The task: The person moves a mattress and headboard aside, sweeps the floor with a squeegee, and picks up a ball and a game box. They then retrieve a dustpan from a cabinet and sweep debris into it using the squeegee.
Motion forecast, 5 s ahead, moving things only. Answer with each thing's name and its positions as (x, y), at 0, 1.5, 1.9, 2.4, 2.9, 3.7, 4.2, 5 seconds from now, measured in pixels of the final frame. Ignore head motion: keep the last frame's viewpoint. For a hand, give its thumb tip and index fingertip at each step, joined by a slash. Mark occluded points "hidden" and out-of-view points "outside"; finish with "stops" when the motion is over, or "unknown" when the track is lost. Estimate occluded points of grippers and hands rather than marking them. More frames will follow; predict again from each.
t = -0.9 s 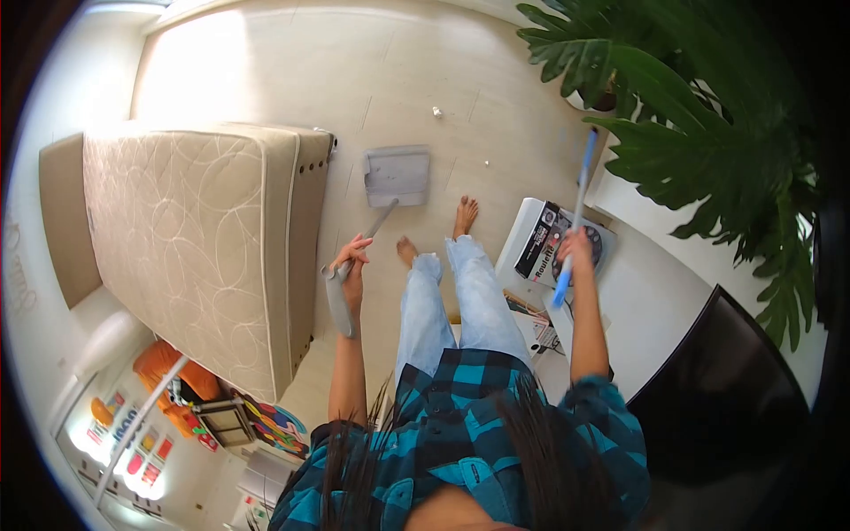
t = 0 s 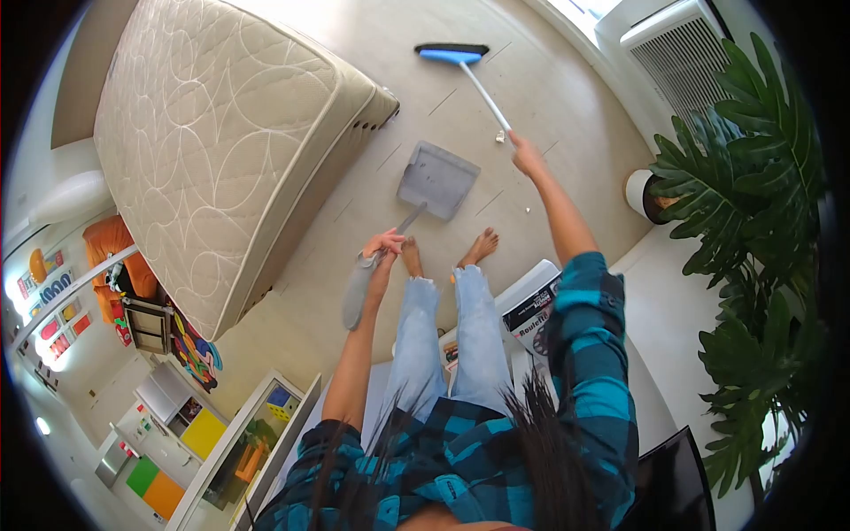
gray long-handled dustpan: (436, 185) (466, 193) (457, 212) (447, 223) (428, 223) (367, 241) (357, 270) (355, 289)
blue and white squeegee broom: (487, 100) (489, 251) (564, 311) (467, 321) (489, 259) (438, 227) (517, 297) (537, 301)
left hand: (397, 250)/(397, 252) (445, 240)/(445, 237) (407, 267)/(404, 271) (405, 274)/(399, 280) (380, 287)/(378, 294) (319, 309)/(318, 315) (303, 330)/(301, 335) (297, 357)/(294, 362)
right hand: (521, 155)/(511, 133) (477, 300)/(491, 279) (539, 332)/(556, 318) (445, 367)/(467, 348) (470, 299)/(488, 278) (445, 268)/(443, 248) (494, 319)/(509, 302) (515, 303)/(534, 297)

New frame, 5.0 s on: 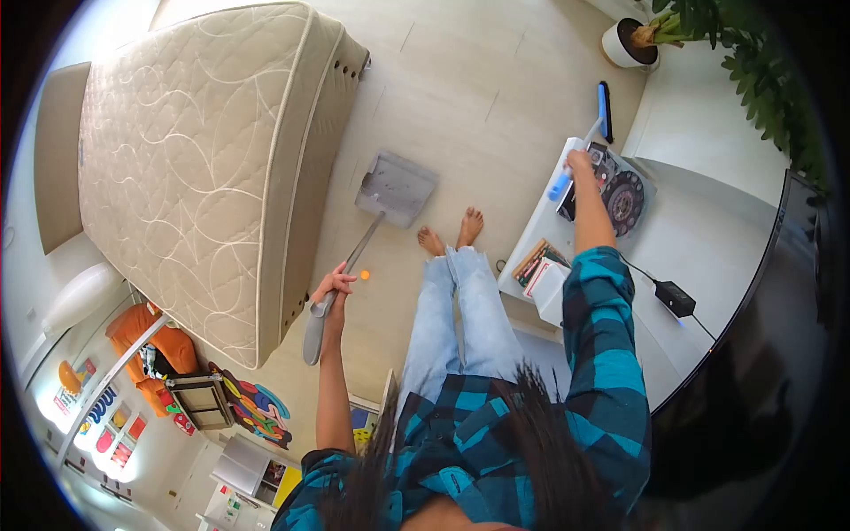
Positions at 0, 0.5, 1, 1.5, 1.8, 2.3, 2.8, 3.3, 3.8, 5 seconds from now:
gray long-handled dustpan: (394, 192) (391, 226) (363, 247) (363, 243) (349, 230) (326, 238) (372, 220) (372, 220) (372, 220) (357, 318)
blue and white squeegee broom: (584, 146) (491, 221) (487, 305) (425, 302) (508, 201) (397, 207) (443, 158) (451, 131) (399, 246) (342, 378)
small orange ball: (364, 275) (364, 275) (364, 275) (364, 275) (364, 275) (364, 275) (364, 275) (350, 297) (323, 343) hidden
left hand: (348, 284)/(347, 292) (350, 305)/(347, 311) (334, 318)/(335, 316) (336, 302)/(335, 303) (317, 306)/(316, 314) (320, 313)/(316, 312) (376, 288)/(362, 298) (383, 277)/(380, 278) (327, 329)/(311, 331) (316, 426)/(317, 428)
right hand: (565, 155)/(580, 148) (467, 252)/(485, 234) (481, 339)/(492, 317) (439, 351)/(451, 325) (493, 205)/(496, 209) (425, 240)/(413, 213) (494, 224)/(486, 194) (490, 193)/(492, 169) (434, 275)/(422, 249) (362, 391)/(354, 373)

